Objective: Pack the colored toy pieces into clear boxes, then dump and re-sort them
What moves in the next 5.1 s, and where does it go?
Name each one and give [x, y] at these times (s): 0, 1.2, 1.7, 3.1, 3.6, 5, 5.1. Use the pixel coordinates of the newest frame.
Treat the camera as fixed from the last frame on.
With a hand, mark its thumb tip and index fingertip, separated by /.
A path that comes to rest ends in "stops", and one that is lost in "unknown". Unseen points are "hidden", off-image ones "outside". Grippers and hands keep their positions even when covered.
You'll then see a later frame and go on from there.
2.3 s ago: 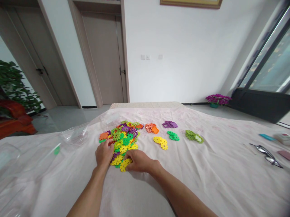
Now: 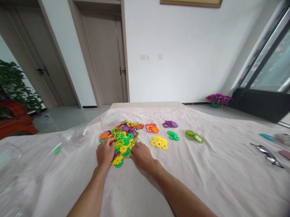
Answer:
olive green snowflake pieces: [128, 154] [129, 152] [136, 139] [186, 132] stops
bunch of purple snowflake pieces: [116, 156] hidden hidden hidden hidden [111, 159] [111, 161]
left hand: [113, 142]/[113, 140] [116, 143]/[115, 142] [117, 143]/[119, 142] [115, 143]/[117, 142] [119, 140]/[118, 135] [115, 150]/[113, 145] [115, 157]/[116, 144]
right hand: [131, 156]/[133, 154] [133, 152]/[134, 152] [139, 141]/[140, 144] [156, 132]/[156, 129] [142, 138]/[140, 136] [170, 130]/[171, 127] [164, 130]/[165, 127]

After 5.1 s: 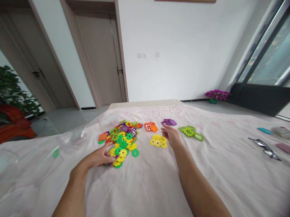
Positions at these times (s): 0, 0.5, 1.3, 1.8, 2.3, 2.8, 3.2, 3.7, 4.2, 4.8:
bunch of purple snowflake pieces: [110, 162] [121, 148] [111, 144] stops
yellow snowflake piece: hidden [137, 144] [139, 139] [151, 143] [156, 139] hidden hidden hidden hidden hidden
yellow snowflake piece: hidden hidden [138, 146] [138, 146] [138, 145] [138, 145] [151, 139] [155, 139] hidden hidden
green snowflake piece: [135, 153] [135, 153] [135, 153] [135, 153] [135, 153] [135, 153] [135, 153] [135, 153] [141, 155] [163, 136]
left hand: [114, 158]/[115, 145] [120, 154]/[124, 141] [112, 145]/[112, 141] stops
right hand: [163, 129]/[163, 126] [136, 149]/[135, 144] [142, 138]/[140, 138] [151, 135]/[147, 133] [138, 147]/[139, 144] [140, 144]/[139, 143] [151, 135]/[150, 134] [135, 155]/[139, 148] [138, 153]/[139, 151] [162, 133]/[162, 134]

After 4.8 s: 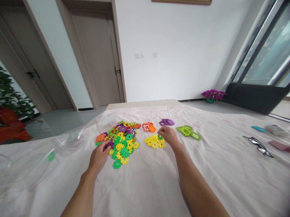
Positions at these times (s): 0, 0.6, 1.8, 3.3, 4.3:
green snowflake piece: [160, 136] [169, 134] [169, 134] hidden hidden
green snowflake piece: [125, 153] [125, 153] [126, 153] [168, 132] [168, 132]
right hand: [160, 133]/[159, 134] [155, 131]/[154, 132] [127, 156]/[127, 154] [152, 135]/[151, 137] [134, 148]/[136, 145]

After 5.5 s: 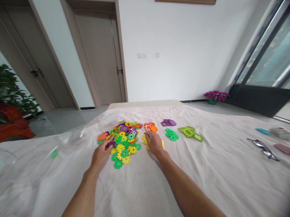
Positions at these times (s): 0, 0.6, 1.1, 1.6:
right hand: [146, 135]/[144, 136] [147, 140]/[143, 140] [135, 154]/[134, 146] [134, 152]/[134, 149]

